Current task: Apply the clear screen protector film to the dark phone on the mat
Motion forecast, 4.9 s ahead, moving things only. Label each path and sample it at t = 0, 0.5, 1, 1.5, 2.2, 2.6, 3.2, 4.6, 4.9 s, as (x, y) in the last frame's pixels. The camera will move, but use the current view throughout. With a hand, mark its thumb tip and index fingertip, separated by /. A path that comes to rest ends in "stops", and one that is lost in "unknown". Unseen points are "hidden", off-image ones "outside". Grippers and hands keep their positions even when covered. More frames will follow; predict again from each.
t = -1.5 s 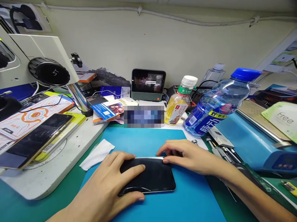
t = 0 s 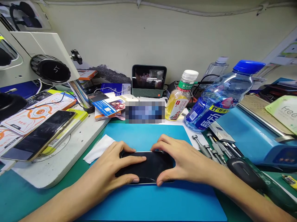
left hand: (134, 173)/(146, 158) (125, 175)/(143, 156) (136, 175)/(142, 159) (140, 175)/(141, 158) (123, 173)/(138, 151) (130, 155)/(138, 149) (128, 149)/(136, 155) (129, 183)/(142, 154) (130, 184)/(143, 154)
right hand: (153, 184)/(152, 154) (165, 179)/(151, 153) (152, 184)/(149, 153) (142, 179)/(147, 155) (168, 180)/(150, 151) (158, 151)/(150, 149) (162, 150)/(151, 149) (165, 182)/(149, 152) (150, 188)/(143, 154)

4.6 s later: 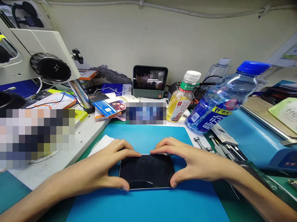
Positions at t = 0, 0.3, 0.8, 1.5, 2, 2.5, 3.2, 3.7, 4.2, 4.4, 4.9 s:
left hand: (129, 187)/(142, 156) (130, 188)/(143, 156) (142, 188)/(143, 158) (126, 154)/(136, 158) (128, 152)/(134, 158) (134, 154)/(135, 158) (127, 151)/(136, 158) (126, 154)/(136, 158) (125, 182)/(139, 156) (126, 185)/(140, 156) (127, 179)/(137, 157)
right hand: (167, 187)/(149, 154) (151, 192)/(144, 156) (140, 190)/(145, 158) (160, 156)/(151, 156) (156, 153)/(149, 153) (145, 153)/(148, 154) (159, 154)/(151, 157) (161, 152)/(151, 156) (160, 152)/(151, 155) (161, 153)/(151, 156) (159, 187)/(148, 158)

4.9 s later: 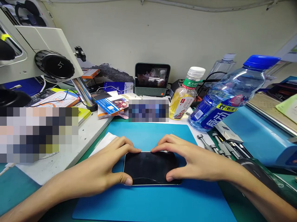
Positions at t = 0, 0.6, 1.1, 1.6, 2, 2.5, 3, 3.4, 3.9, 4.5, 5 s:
left hand: (132, 175)/(141, 154) (135, 179)/(141, 156) (138, 182)/(141, 155) (136, 170)/(142, 153) (138, 169)/(141, 155) (137, 172)/(141, 155) (139, 174)/(141, 155) stops
right hand: (164, 183)/(151, 155) (154, 187)/(147, 153) (147, 174)/(146, 153) (160, 190)/(147, 153) (154, 189)/(146, 150) (145, 182)/(144, 150) (161, 184)/(149, 154) (173, 183)/(154, 154) (174, 184)/(154, 155) (166, 184)/(149, 151) (161, 186)/(147, 151)

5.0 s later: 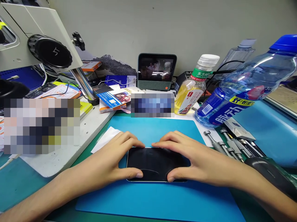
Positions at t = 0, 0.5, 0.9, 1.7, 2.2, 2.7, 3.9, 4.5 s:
left hand: (141, 170)/(145, 151) (141, 173)/(153, 147) (140, 173)/(152, 148) (139, 173)/(153, 149) (139, 171)/(152, 151) (135, 170)/(149, 157) (133, 180)/(147, 164) (133, 176)/(147, 163)
right hand: (165, 184)/(151, 147) (162, 182)/(148, 151) (178, 146)/(170, 152) (183, 150)/(174, 155) (180, 148)/(175, 157) (165, 164)/(157, 152) stops

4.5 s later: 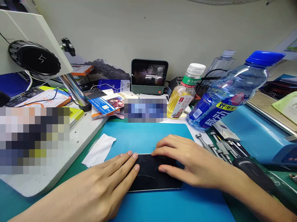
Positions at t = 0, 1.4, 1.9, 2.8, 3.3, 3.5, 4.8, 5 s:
left hand: (126, 186)/(141, 170) (124, 188)/(140, 170) (115, 178)/(140, 168) (112, 187)/(135, 171) (114, 197)/(133, 177) stops
right hand: (158, 169)/(152, 157) (162, 191)/(152, 158) (160, 191)/(153, 158) stops

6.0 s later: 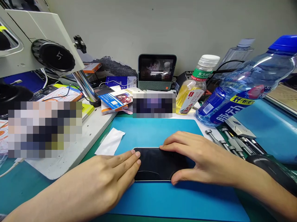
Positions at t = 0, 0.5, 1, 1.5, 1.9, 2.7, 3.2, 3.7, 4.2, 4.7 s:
left hand: (126, 173)/(143, 163) (125, 177)/(140, 167) (122, 178)/(141, 168) (124, 178)/(141, 168) (124, 177)/(141, 168) (122, 178)/(141, 169) (126, 184)/(142, 171) (125, 183)/(141, 171) (123, 184)/(142, 169) (123, 190)/(142, 170)

